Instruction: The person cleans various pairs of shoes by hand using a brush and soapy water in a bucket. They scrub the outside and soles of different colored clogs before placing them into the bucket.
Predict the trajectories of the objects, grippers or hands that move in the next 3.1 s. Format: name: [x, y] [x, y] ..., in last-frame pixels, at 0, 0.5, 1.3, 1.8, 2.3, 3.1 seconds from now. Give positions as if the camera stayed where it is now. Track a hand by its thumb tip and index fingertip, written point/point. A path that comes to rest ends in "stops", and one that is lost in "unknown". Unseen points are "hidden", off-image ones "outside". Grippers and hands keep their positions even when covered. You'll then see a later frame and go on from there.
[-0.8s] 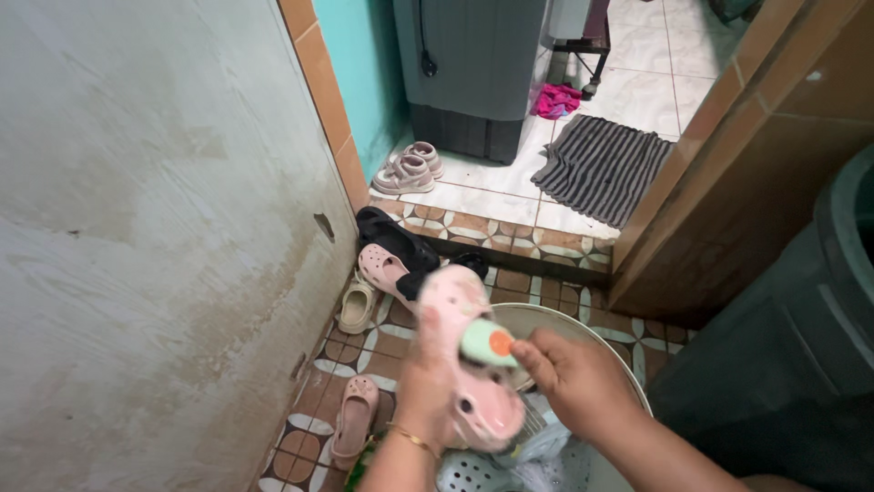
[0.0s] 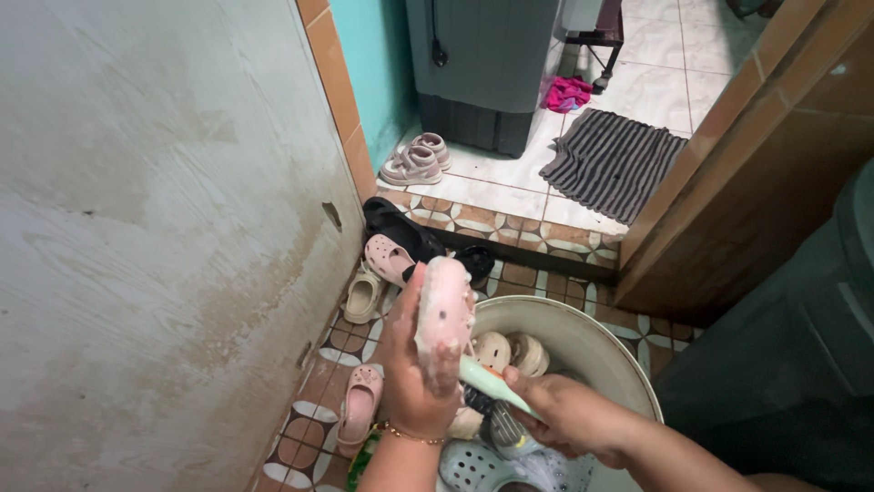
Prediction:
pink clog: [444, 323] [438, 341] [354, 331] [373, 359] [397, 394] [397, 394]
mint green scrub brush with orange dot: [489, 383] [500, 359] [534, 312] [533, 301] [561, 275] [565, 270]
gray-green clog: [509, 428] [509, 428] [509, 428] [509, 428] [509, 428] [564, 415]
left hand: [441, 341]/[417, 272] [400, 294]/[414, 278] [356, 340]/[331, 324] [418, 327]/[402, 298] [514, 472]/[495, 418] [531, 431]/[515, 376]
right hand: [508, 369]/[522, 427] [514, 378]/[540, 378] [547, 326]/[571, 358] [545, 317]/[563, 336] [574, 294]/[587, 324] [581, 293]/[591, 318]

